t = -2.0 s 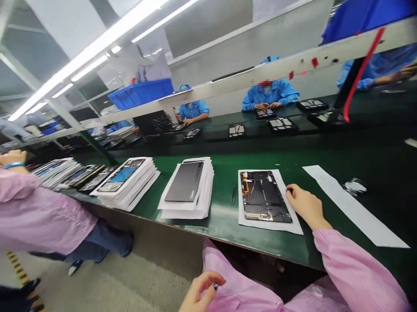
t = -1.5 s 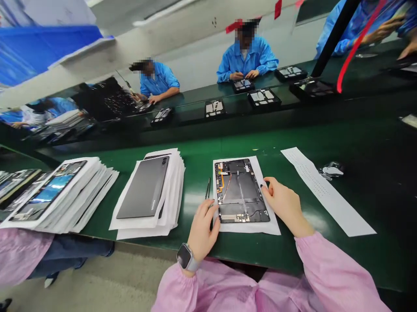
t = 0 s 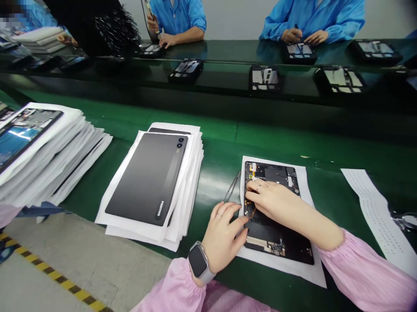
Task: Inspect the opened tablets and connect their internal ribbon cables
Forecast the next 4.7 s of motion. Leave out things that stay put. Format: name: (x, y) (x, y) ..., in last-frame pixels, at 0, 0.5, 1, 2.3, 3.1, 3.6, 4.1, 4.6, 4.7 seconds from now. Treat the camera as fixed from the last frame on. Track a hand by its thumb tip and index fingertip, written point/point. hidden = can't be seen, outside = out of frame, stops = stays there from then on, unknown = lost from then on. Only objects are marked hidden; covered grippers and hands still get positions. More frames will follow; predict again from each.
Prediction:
left hand: (245, 228)/(250, 220) (245, 227)/(250, 217) (245, 228)/(251, 209) (250, 221)/(253, 203) (255, 218)/(253, 198) (254, 218)/(253, 198) (254, 220)/(253, 200) (254, 215)/(253, 196) (253, 214)/(253, 196)
right hand: (257, 198)/(252, 202) (258, 197)/(252, 202) (255, 190)/(254, 196) (255, 183)/(254, 185) (256, 180)/(253, 184) (259, 181)/(253, 184) (260, 178)/(255, 181) stops

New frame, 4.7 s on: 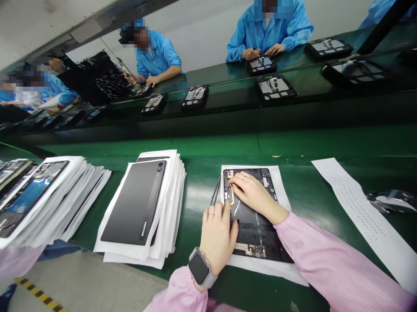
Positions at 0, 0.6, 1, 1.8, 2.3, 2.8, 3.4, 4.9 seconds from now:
small white backing strip: hidden hidden hidden hidden hidden hidden (246, 181) (243, 204)
left hand: (232, 220)/(230, 202) (230, 217)/(231, 199) (230, 215)/(230, 197) (230, 211)/(230, 192) stops
right hand: (234, 183)/(230, 187) (232, 185)/(227, 188) (241, 177)/(232, 176) (238, 184)/(231, 184) (236, 184)/(231, 185) (240, 181)/(236, 185) (248, 181)/(246, 180) (236, 185)/(234, 190)

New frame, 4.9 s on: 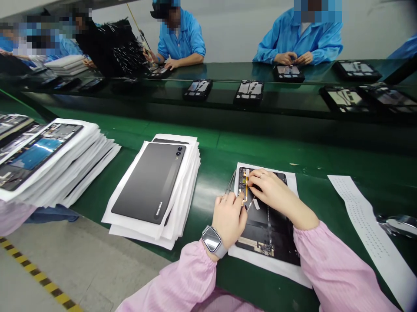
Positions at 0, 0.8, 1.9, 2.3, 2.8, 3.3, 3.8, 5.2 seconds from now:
left hand: (243, 207)/(246, 194) (242, 206)/(244, 191) (237, 208)/(243, 193) (236, 210)/(243, 196) (234, 232)/(241, 217) (236, 231)/(242, 214) (236, 231)/(243, 214) (244, 222)/(244, 204)

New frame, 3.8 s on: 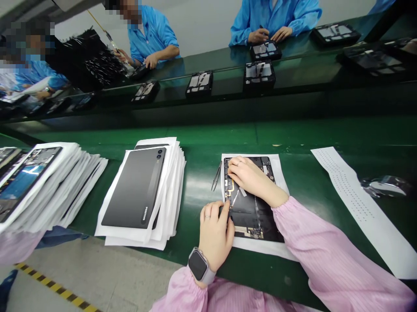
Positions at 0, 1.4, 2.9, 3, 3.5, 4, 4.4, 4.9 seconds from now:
left hand: (226, 220)/(230, 203) (232, 210)/(231, 193) (234, 192)/(230, 178) (233, 191)/(231, 178) (231, 189)/(231, 177) stops
right hand: (229, 172)/(230, 177) (230, 171)/(230, 175) (235, 171)/(236, 175) (236, 172)/(237, 175) (241, 173)/(242, 176) (244, 172)/(245, 176) stops

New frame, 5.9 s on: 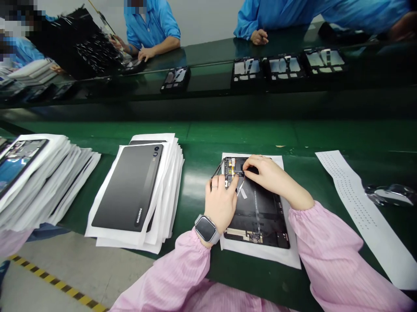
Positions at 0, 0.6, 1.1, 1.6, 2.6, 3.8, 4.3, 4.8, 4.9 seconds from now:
left hand: (232, 190)/(238, 176) (224, 187)/(227, 172) (223, 188)/(226, 174) (224, 189)/(228, 180) (223, 189)/(229, 181) (225, 190)/(229, 181) (227, 191)/(230, 178) stops
right hand: (248, 170)/(246, 172) (249, 172)/(247, 175) (239, 169)/(229, 167) (235, 169)/(230, 170) (236, 170)/(234, 172) (238, 168)/(238, 172) (239, 169)/(238, 173) (240, 170)/(240, 176) (240, 170)/(240, 176)

